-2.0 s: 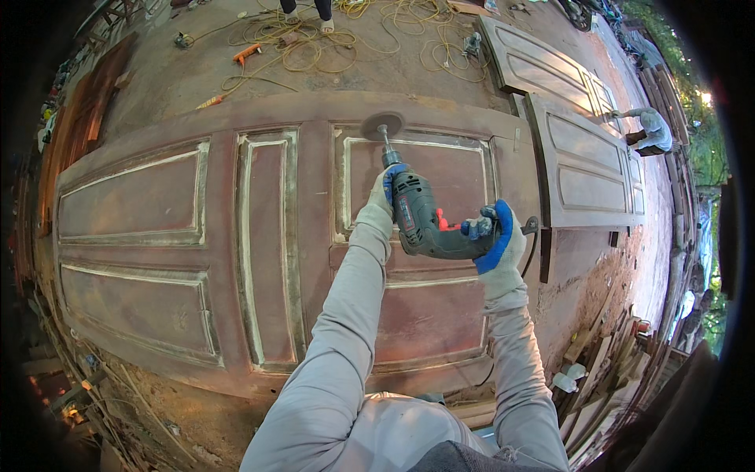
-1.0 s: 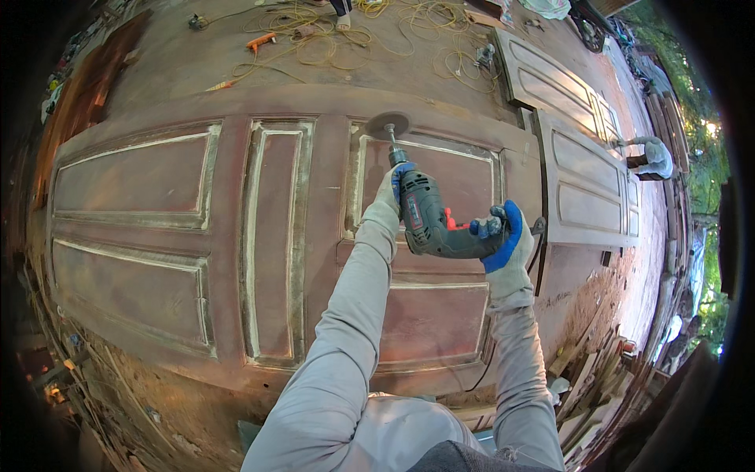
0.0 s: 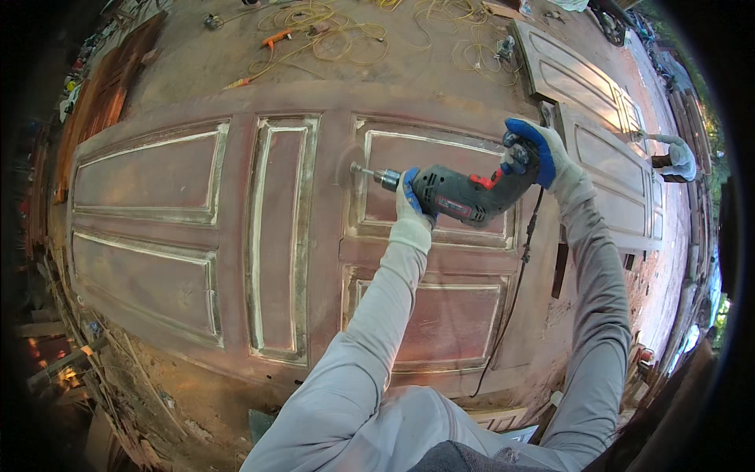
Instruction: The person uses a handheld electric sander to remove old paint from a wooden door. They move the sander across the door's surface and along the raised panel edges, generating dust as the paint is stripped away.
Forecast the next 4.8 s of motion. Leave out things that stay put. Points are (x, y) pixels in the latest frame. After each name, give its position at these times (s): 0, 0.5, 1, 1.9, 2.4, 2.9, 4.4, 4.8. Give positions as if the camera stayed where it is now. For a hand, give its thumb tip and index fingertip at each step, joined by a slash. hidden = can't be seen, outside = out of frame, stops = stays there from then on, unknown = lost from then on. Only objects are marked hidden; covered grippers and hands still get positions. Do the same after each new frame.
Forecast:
gray corded drill with sanding disc: (459, 196) (460, 163) (462, 208) (463, 209) (468, 221) (464, 204) (467, 228) (469, 202)
left hand: (410, 169)/(420, 167) (415, 138)/(421, 138) (411, 192)/(422, 189) (413, 189)/(419, 188) (417, 203)/(421, 204) (417, 182)/(421, 183) (417, 209)/(423, 210) (418, 181)/(425, 182)
right hand: (514, 120)/(511, 137) (513, 92)/(512, 107) (508, 124)/(511, 142) (518, 132)/(517, 148) (516, 140)/(518, 155) (520, 131)/(521, 147) (516, 146)/(518, 162) (525, 125)/(522, 139)

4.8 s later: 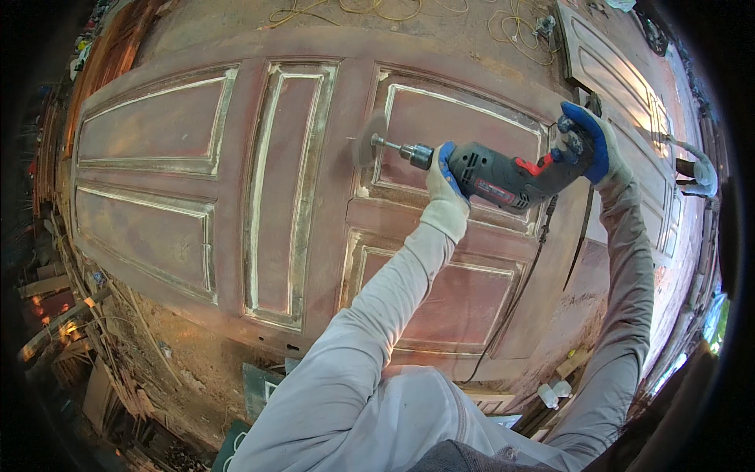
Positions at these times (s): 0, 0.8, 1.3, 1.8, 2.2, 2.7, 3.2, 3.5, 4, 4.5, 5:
gray corded drill with sanding disc: (498, 178) (496, 166) (495, 153) (495, 145) (492, 166) (466, 261) (426, 379) (350, 388) (324, 381) (315, 329) (325, 313)
left hand: (444, 146)/(451, 147) (445, 129)/(455, 129) (443, 114)/(450, 114) (444, 109)/(450, 110) (441, 131)/(448, 131) (431, 209)/(434, 212) (435, 314)/(434, 317) (339, 324)/(344, 325) (308, 322)/(312, 324) (288, 283)/(294, 287) (288, 269)/(296, 269)
right hand: (574, 106)/(568, 121) (571, 100)/(566, 114) (571, 95)/(566, 103) (570, 88)/(564, 99) (567, 106)/(562, 118) (556, 236)/(547, 248) (498, 440)/(491, 430) (421, 440)/(413, 436) (380, 429)/(366, 414) (297, 312)/(305, 310) (350, 283)/(348, 287)

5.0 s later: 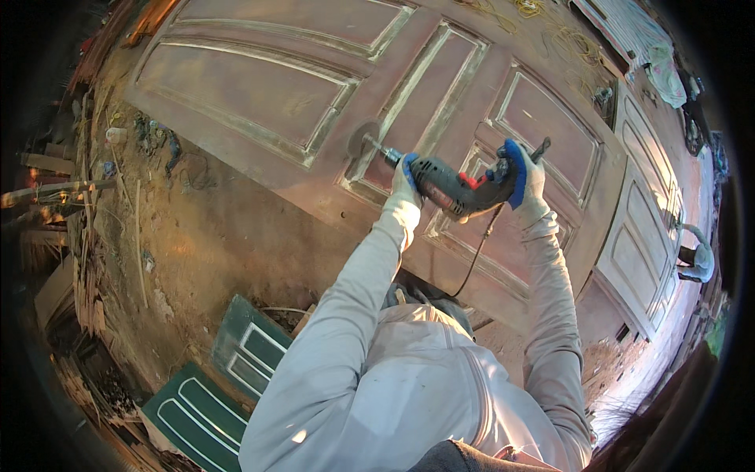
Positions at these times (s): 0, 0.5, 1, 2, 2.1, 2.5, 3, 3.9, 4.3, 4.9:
gray corded drill with sanding disc: (446, 189) (445, 191) (441, 205) (451, 179) (453, 180) (460, 162) (463, 158) (451, 177) (452, 188) (470, 153)
left hand: (410, 153)/(417, 156) (414, 158)/(419, 163) (412, 171)/(420, 174) (400, 170)/(411, 169) (402, 172)/(413, 171) (419, 141)/(429, 141) (425, 134)/(435, 137) (420, 155)/(427, 160) (419, 164)/(425, 169) (436, 126)/(444, 131)
right hand: (513, 140)/(505, 146) (517, 153)/(512, 160) (517, 164)/(510, 172) (476, 94)/(478, 104) (478, 95)/(480, 105) (513, 95)/(508, 105) (522, 99)/(516, 108) (519, 116)/(512, 127) (523, 133)/(516, 141) (539, 109)/(532, 115)

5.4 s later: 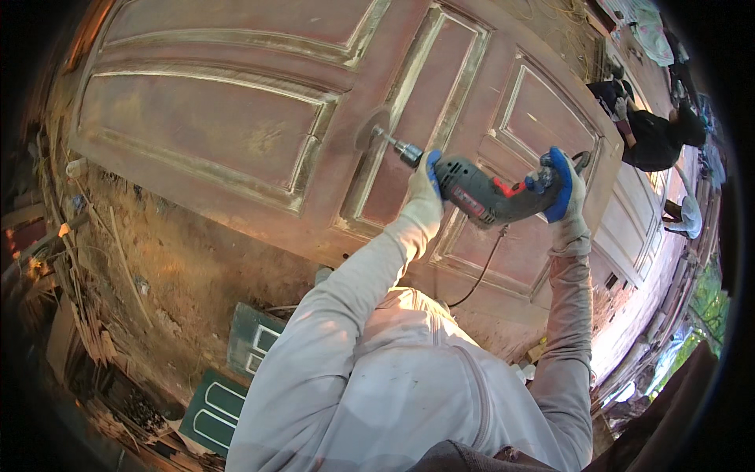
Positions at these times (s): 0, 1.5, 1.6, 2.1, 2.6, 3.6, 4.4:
gray corded drill with sanding disc: (473, 191) (471, 208) (468, 221) (501, 126) (502, 146) (495, 154) (495, 128)
left hand: (430, 152)/(437, 157) (427, 175)/(432, 177) (425, 186)/(431, 188) (459, 90)/(465, 97) (456, 111)/(463, 115) (454, 115)/(456, 119) (454, 96)/(469, 103)
right hand: (556, 152)/(548, 158) (550, 162)/(544, 170) (546, 168)/(540, 176) (580, 95)/(573, 99) (581, 109)/(573, 114) (573, 113)/(566, 120) (573, 104)/(566, 108)

